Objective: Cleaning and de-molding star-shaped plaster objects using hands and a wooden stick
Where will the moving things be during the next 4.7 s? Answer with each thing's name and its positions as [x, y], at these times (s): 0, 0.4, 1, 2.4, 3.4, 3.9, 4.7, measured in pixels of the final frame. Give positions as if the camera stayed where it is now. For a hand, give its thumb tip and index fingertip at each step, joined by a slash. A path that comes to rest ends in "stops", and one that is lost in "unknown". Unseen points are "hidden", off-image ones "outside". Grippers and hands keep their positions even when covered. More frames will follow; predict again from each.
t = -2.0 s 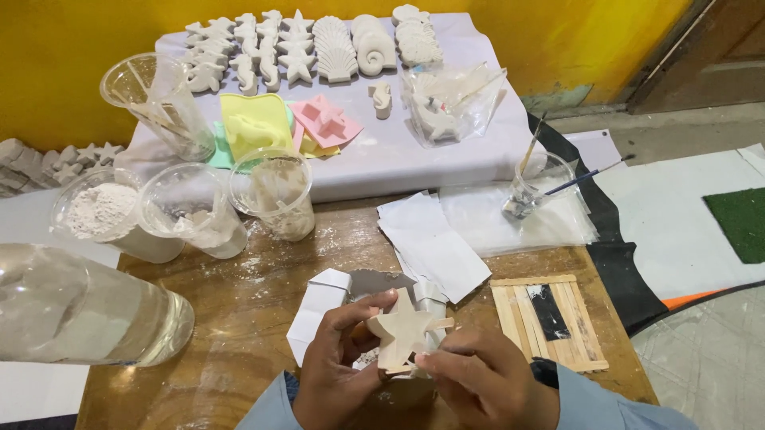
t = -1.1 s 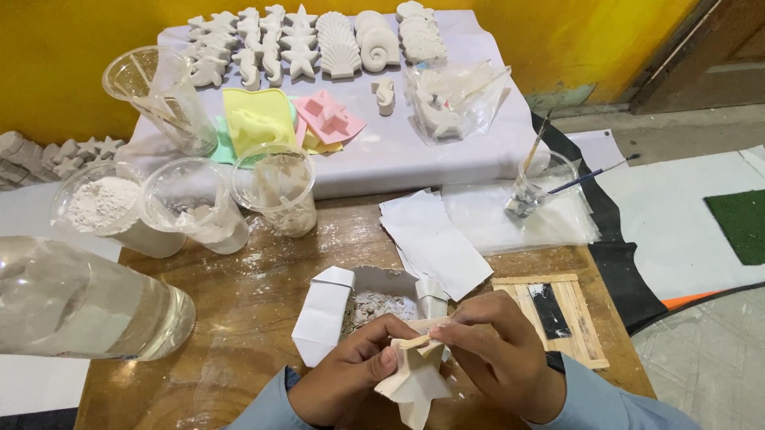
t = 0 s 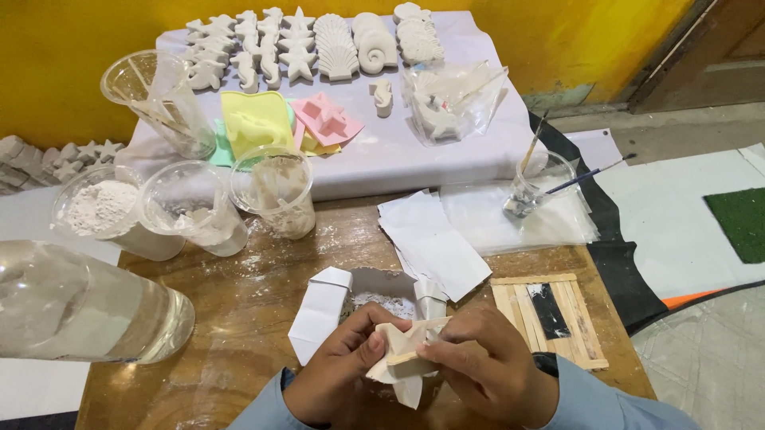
white plaster star: [406, 360] [403, 342] [402, 331] [387, 334] [389, 337] [386, 332] [383, 330]
wooden popsicle stick: [406, 357] [409, 346] [402, 369] [425, 332] [412, 311] [405, 318] [400, 332]
left hand: [381, 333]/[403, 332] [376, 333]/[396, 316] [374, 331]/[390, 313] [386, 348]/[399, 307] [412, 361]/[405, 305] [410, 349]/[403, 308] [405, 354]/[400, 308]
right hand: [439, 355]/[424, 347] [436, 345]/[423, 334] [440, 363]/[420, 357] [449, 335]/[440, 324] [439, 317]/[426, 302] [436, 323]/[421, 309] [429, 335]/[414, 324]

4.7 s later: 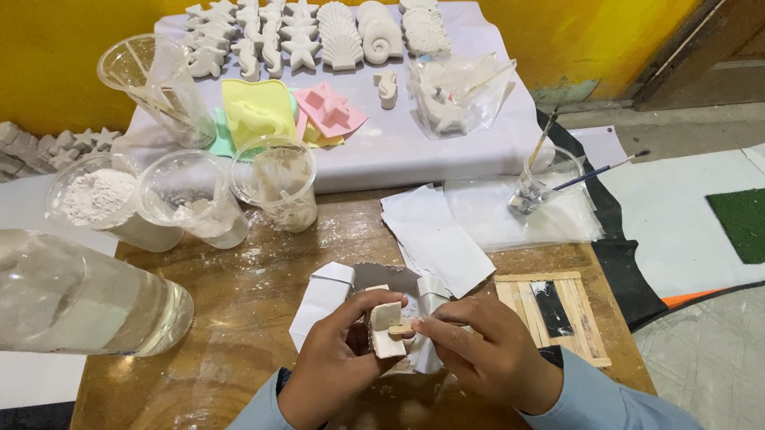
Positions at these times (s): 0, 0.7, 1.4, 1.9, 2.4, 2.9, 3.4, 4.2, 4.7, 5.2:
white plaster star: [386, 326] [385, 329] [382, 328] [383, 329] [380, 320] [393, 353] [393, 346] [389, 339] [402, 347] [395, 336]
wooden popsicle stick: [404, 328] [408, 350] [403, 348] [409, 353] [418, 343] [431, 351] [423, 348] [420, 363] [422, 323] [415, 321]
left hand: [408, 351]/[404, 304] [408, 350]/[403, 305] [404, 349]/[398, 304] [406, 356]/[401, 307] [388, 355]/[393, 279] [391, 392]/[419, 328] [405, 374]/[415, 325] [406, 368]/[405, 315] [393, 329]/[425, 320] [393, 329]/[413, 331]
right hand: [434, 333]/[419, 321] [438, 345]/[425, 338] [434, 348]/[418, 340] [440, 352]/[426, 343] [443, 344]/[434, 333] [449, 344]/[447, 341] [449, 350]/[437, 334] [445, 362]/[433, 348] [447, 330]/[439, 315] [442, 329]/[431, 314]

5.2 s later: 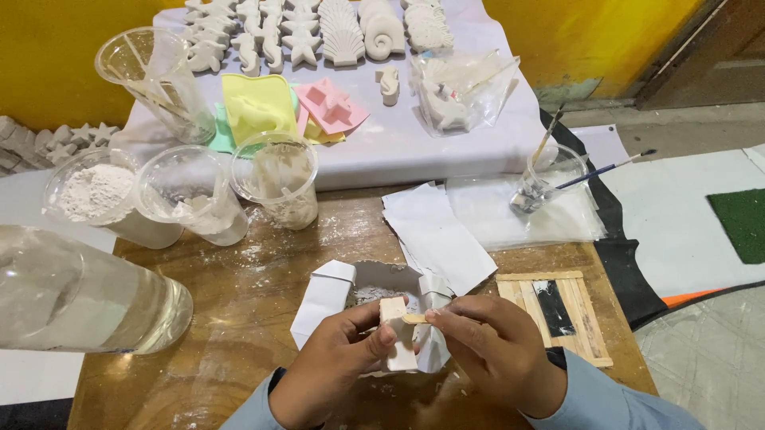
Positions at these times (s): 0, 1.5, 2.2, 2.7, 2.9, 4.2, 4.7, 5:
white plaster star: [397, 333] [388, 325] [388, 323] [387, 324] [383, 320] [408, 350] [427, 349] [415, 345]
wooden popsicle stick: [417, 318] [405, 336] [405, 334] [404, 336] [407, 358] [468, 406] [500, 365] [478, 348]
left hand: [394, 326]/[414, 328] [384, 318]/[400, 294] [382, 319]/[398, 291] [384, 322]/[398, 290] [380, 317]/[392, 286] [397, 341]/[415, 309] [429, 378]/[424, 317] [416, 348]/[425, 315]
right hand: [443, 326]/[433, 311] [436, 339]/[421, 325] [436, 337]/[421, 325] [435, 338]/[420, 325] [437, 356]/[423, 346] [413, 382]/[418, 350] [440, 361]/[428, 338] [458, 355]/[444, 308]

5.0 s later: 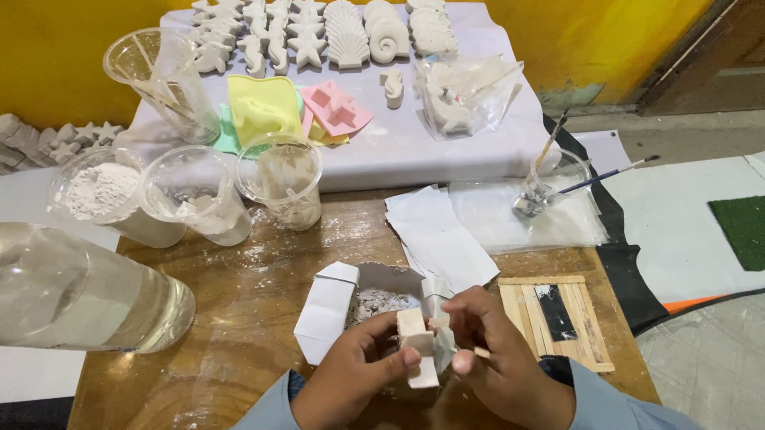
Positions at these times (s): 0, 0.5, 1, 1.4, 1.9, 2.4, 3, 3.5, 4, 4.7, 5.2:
white plaster star: [417, 348] [400, 332] [400, 333] [397, 330] [396, 330] [390, 328] [389, 326] [388, 324] [417, 341] [428, 342] [410, 334]
wooden popsicle stick: [480, 352] [427, 319] [424, 315] [425, 322] [422, 327] [418, 351] [411, 352] [412, 351] [481, 397] [485, 336] [444, 305]
left hand: [418, 351]/[428, 318] [396, 324]/[411, 331] [398, 326]/[412, 327] [395, 327]/[413, 321] [393, 325]/[411, 325] [389, 328]/[405, 300] [387, 324]/[402, 295] [386, 325]/[398, 292] [408, 340]/[425, 308] [424, 377]/[421, 299] [420, 366]/[416, 310]
right hand: [461, 359]/[446, 312] [452, 328]/[444, 311] [451, 326]/[440, 310] [457, 333]/[438, 319] [449, 336]/[436, 322] [446, 355]/[431, 339] [443, 361]/[427, 345] [444, 358]/[428, 344] [428, 365]/[427, 345] [448, 336]/[433, 308] [460, 320]/[452, 299]

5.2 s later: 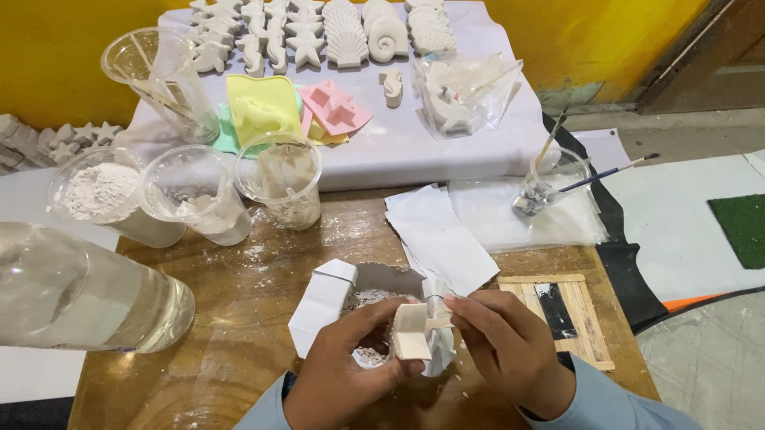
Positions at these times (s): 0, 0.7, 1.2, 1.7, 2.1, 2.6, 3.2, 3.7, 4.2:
wooden popsicle stick: [445, 302] [429, 330] [427, 338] [431, 353] [435, 356] [436, 320] [423, 334] [424, 338] [427, 359]
right hand: [460, 317]/[452, 296] [447, 335]/[440, 320] [448, 347]/[441, 329] [450, 356]/[445, 343] [452, 360]/[446, 344] [454, 330]/[450, 313] [449, 342]/[435, 327] [447, 344]/[437, 330] [453, 362]/[440, 348]

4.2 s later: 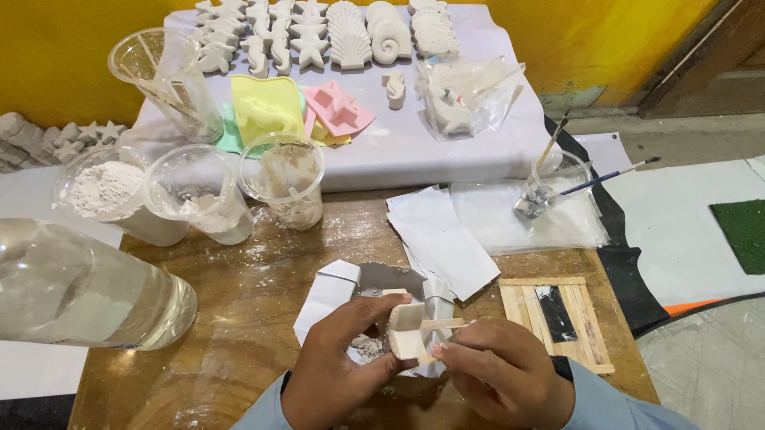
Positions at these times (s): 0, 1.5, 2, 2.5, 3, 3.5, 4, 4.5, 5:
white plaster star: [405, 330] [410, 332] [405, 326] [398, 318] [387, 313] [403, 333] [411, 340] [404, 333] [412, 316]
wooden popsicle stick: [428, 358] [439, 317] [424, 332] [434, 369] [431, 325] [438, 304] [429, 315] [413, 340] [421, 306]
left hand: [410, 354]/[407, 300] [425, 377]/[411, 315] [423, 370]/[401, 306] [418, 364]/[394, 292] [351, 300]/[403, 277] [373, 318]/[425, 293] [380, 321]/[444, 311] [372, 313]/[430, 296] [379, 314]/[411, 282]
right hand: [453, 362]/[440, 348] [461, 325]/[453, 308] [447, 342]/[435, 325] [455, 366]/[443, 355] [431, 326]/[455, 335] [459, 311]/[455, 296] [448, 323]/[448, 311] [439, 344]/[431, 332] [443, 317]/[436, 298]

